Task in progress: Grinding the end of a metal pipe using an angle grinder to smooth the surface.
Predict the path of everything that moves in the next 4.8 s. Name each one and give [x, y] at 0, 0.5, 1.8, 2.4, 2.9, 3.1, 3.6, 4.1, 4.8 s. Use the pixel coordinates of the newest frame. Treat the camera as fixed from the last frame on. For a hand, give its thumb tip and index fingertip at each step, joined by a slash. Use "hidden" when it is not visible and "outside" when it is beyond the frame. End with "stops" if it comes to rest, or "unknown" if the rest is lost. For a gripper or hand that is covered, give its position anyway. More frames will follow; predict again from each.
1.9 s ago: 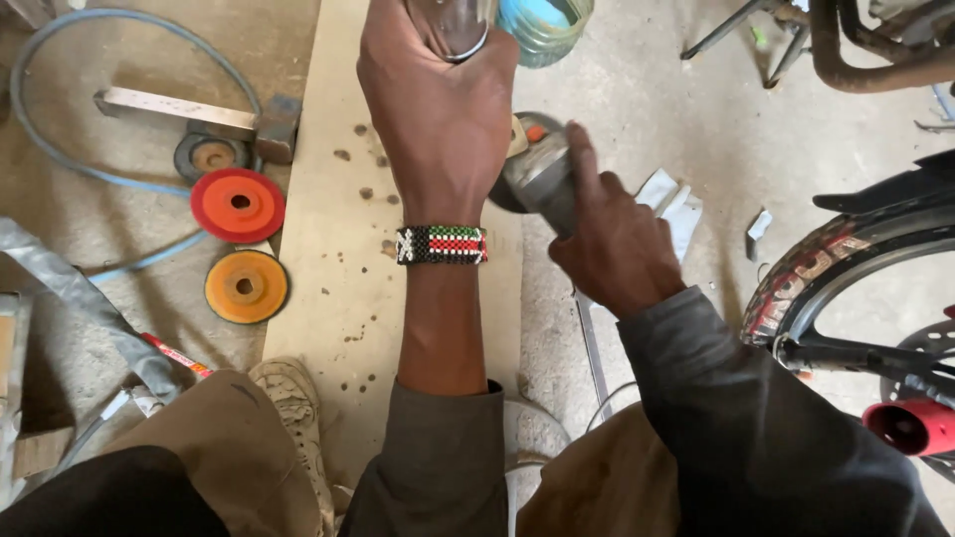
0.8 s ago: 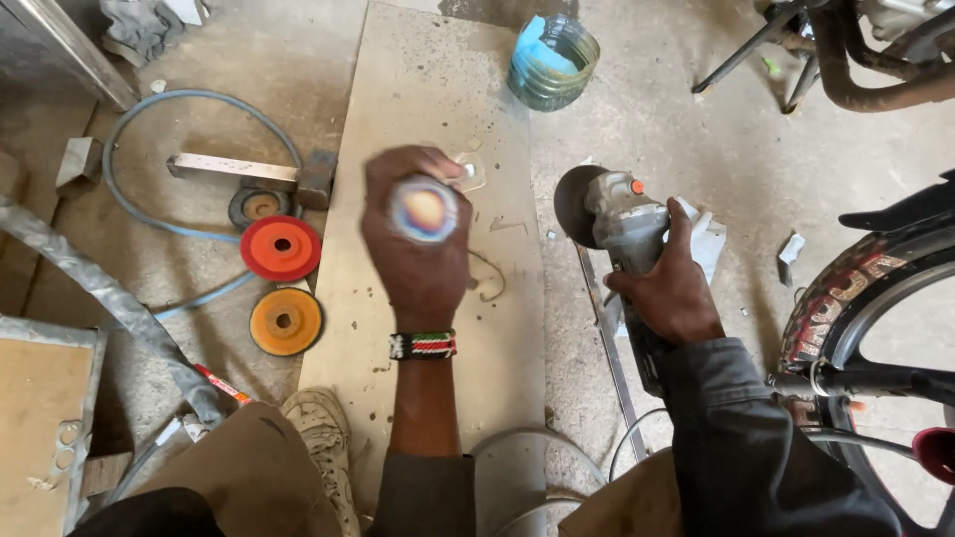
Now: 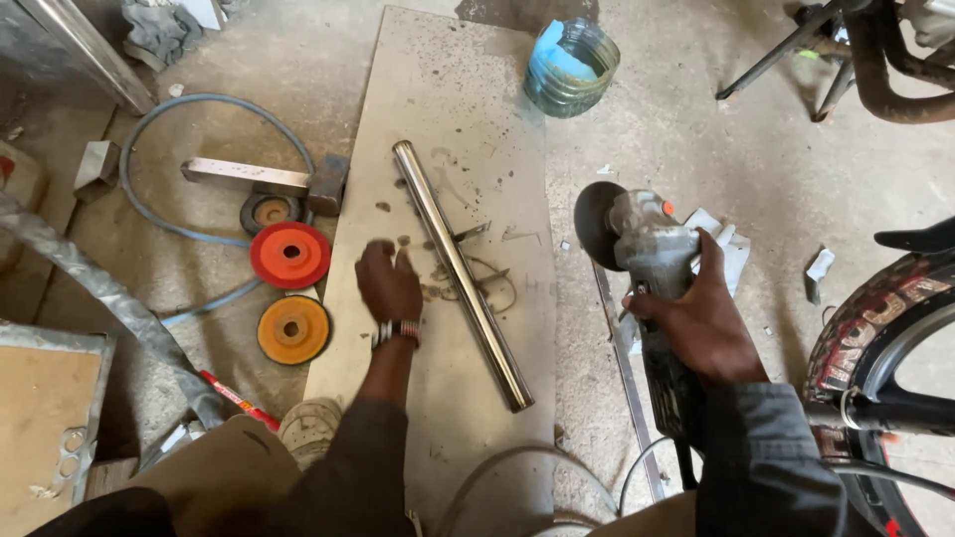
steel pipe with welded tabs: [463, 276] [463, 276] [463, 123] [489, 160] [488, 156] [490, 155] [467, 147] [464, 144] [462, 140]
gray angle grinder: [666, 298] [707, 327] [657, 279] [598, 298] [584, 283] [591, 278] [577, 278] [569, 278] [568, 272]
left hand: [401, 256]/[394, 251] [450, 188]/[416, 196] [502, 159]/[459, 128] [526, 192]/[475, 175] [522, 186]/[479, 170] [524, 183]/[477, 166] [499, 177]/[458, 162] [501, 170]/[455, 155] [497, 169]/[458, 141]
right hand: [624, 292]/[696, 230] [667, 330]/[732, 260] [617, 285]/[695, 178] [578, 317]/[612, 213] [565, 303]/[600, 199] [572, 299]/[615, 189] [559, 298]/[593, 190] [557, 300]/[585, 191] [550, 293]/[584, 185]

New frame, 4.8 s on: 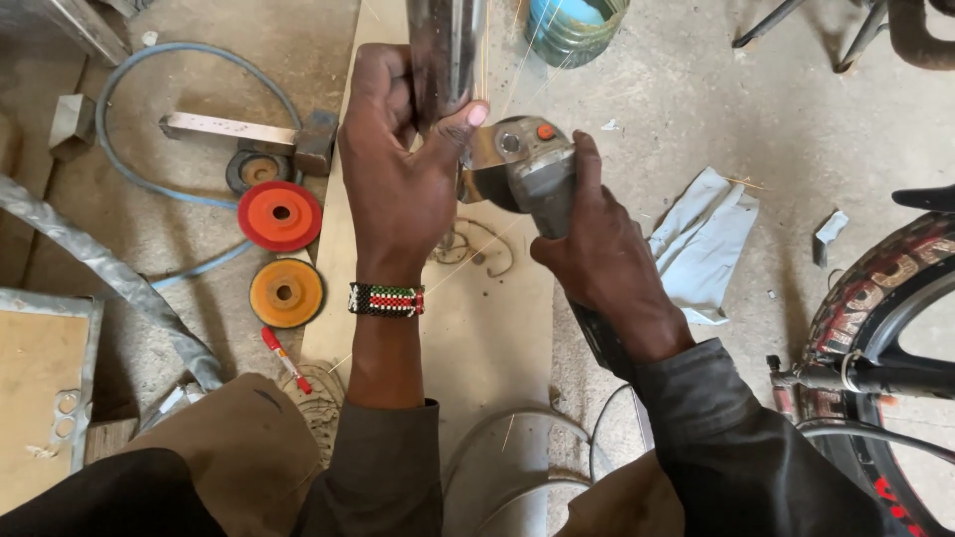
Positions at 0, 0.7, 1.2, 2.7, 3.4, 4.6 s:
steel pipe with welded tabs: [445, 75] [445, 71] [458, 72] [465, 69] [470, 67] [479, 66]
left hand: [484, 108]/[440, 74] [481, 100]/[442, 69] [495, 97]/[449, 73] [502, 100]/[457, 73] [509, 97]/[463, 77] [519, 93]/[469, 69]
right hand: [544, 249]/[583, 132] [552, 240]/[596, 122] [556, 243]/[598, 123] [554, 238]/[602, 122] stops

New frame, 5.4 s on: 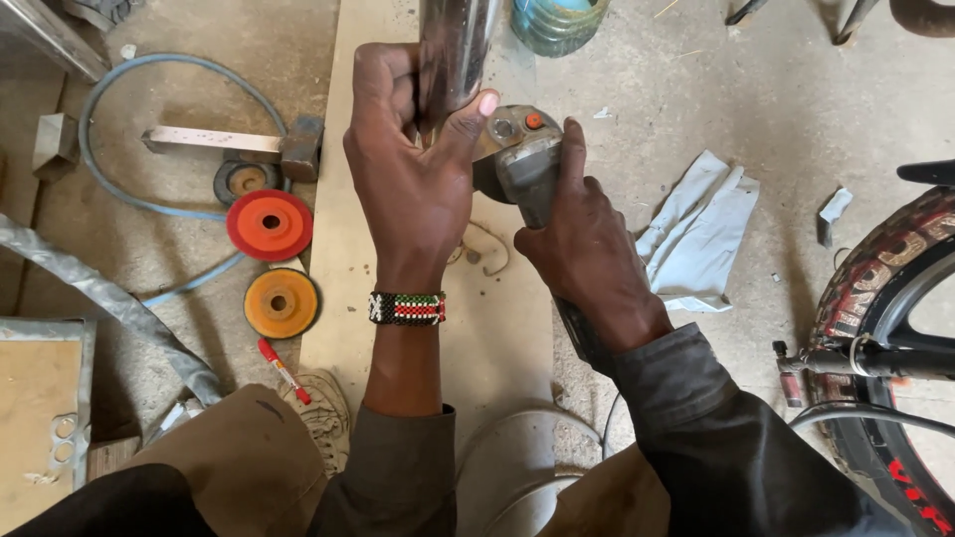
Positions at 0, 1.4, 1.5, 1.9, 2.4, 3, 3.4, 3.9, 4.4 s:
gray angle grinder: [549, 215] [586, 207] [570, 211] [550, 219] [550, 216] [545, 220] [543, 215] [555, 218] [554, 228]
right hand: [533, 239]/[576, 117] [565, 227]/[622, 111] [555, 230]/[600, 116] [535, 243]/[572, 124] [529, 239]/[579, 120] [528, 243]/[574, 121] [526, 233]/[577, 118] [531, 234]/[588, 120] [530, 247]/[578, 125]

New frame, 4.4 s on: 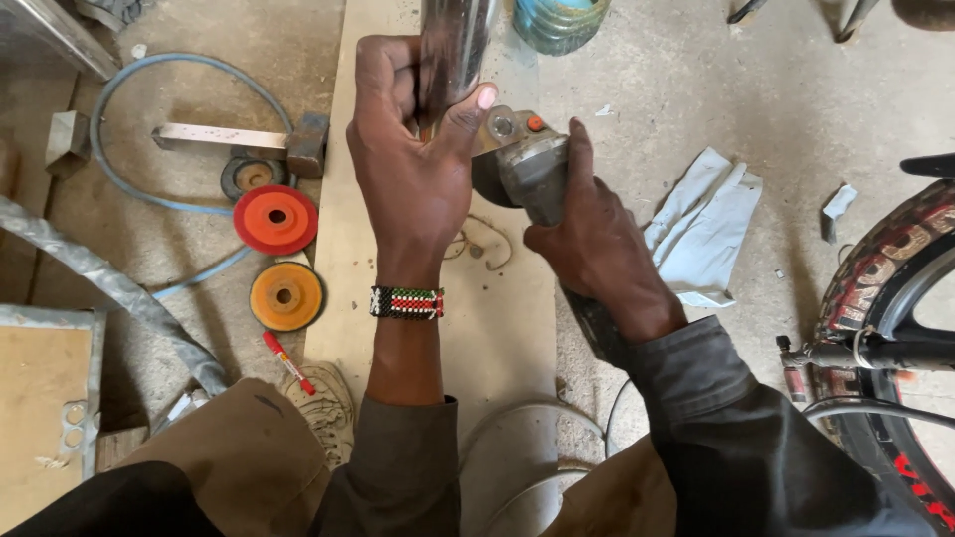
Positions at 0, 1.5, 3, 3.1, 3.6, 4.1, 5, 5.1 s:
gray angle grinder: [557, 218] [577, 214] [614, 220] [635, 210] [611, 200] [608, 197] [590, 195] [589, 195]
left hand: [491, 89]/[439, 55] [497, 85]/[443, 58] [487, 90]/[437, 54] [489, 88]/[438, 54] [503, 112]/[450, 79] [487, 103]/[436, 66] stops
right hand: [533, 236]/[581, 116] [564, 233]/[605, 113] [580, 223]/[654, 113] [597, 207]/[678, 96] [579, 213]/[634, 73] [580, 215]/[647, 68] [564, 216]/[617, 68] [566, 214]/[625, 69]

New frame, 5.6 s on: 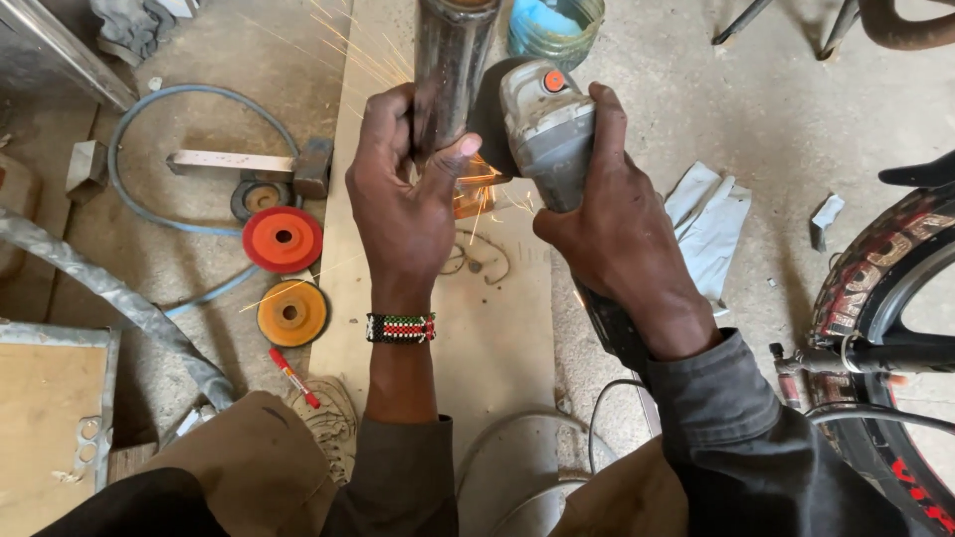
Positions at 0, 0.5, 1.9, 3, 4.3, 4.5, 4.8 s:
steel pipe with welded tabs: [446, 97] [450, 96] [443, 99] [439, 98] [427, 98] [432, 98] [424, 97]
gray angle grinder: [573, 201] [580, 206] [592, 211] [567, 195] [556, 199] [558, 195] [552, 200]
left hand: [475, 138]/[435, 94] [477, 135]/[438, 95] [476, 144]/[442, 99] [471, 135]/[433, 91] [463, 131]/[420, 92] [470, 132]/[423, 86] [466, 134]/[414, 83]
right hand: [552, 220]/[597, 85] [561, 227]/[608, 87] [578, 234]/[615, 95] [544, 222]/[591, 80] [540, 230]/[582, 86] [540, 221]/[590, 77] [535, 230]/[582, 83]

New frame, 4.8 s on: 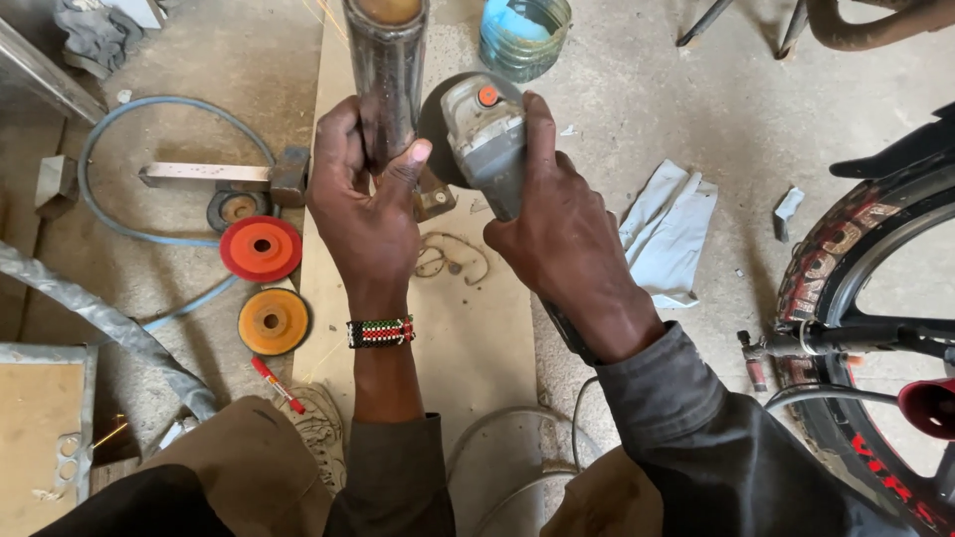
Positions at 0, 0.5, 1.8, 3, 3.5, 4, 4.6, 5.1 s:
gray angle grinder: [516, 204] [553, 184] [550, 205] [538, 202] [537, 198] [527, 203] [537, 212] [539, 200]
left hand: [429, 146]/[378, 98] [419, 140]/[370, 103] [408, 143]/[390, 113] [421, 148]/[396, 150] [416, 143]/[401, 142] [411, 143]/[386, 86] [404, 145]/[387, 101] [406, 144]/[391, 96]
right hand: [501, 233]/[539, 94] [533, 202]/[580, 63] [523, 232]/[548, 98] [529, 232]/[535, 99] [527, 225]/[537, 94] [512, 231]/[527, 104] [518, 238]/[537, 100] [527, 226]/[540, 96]

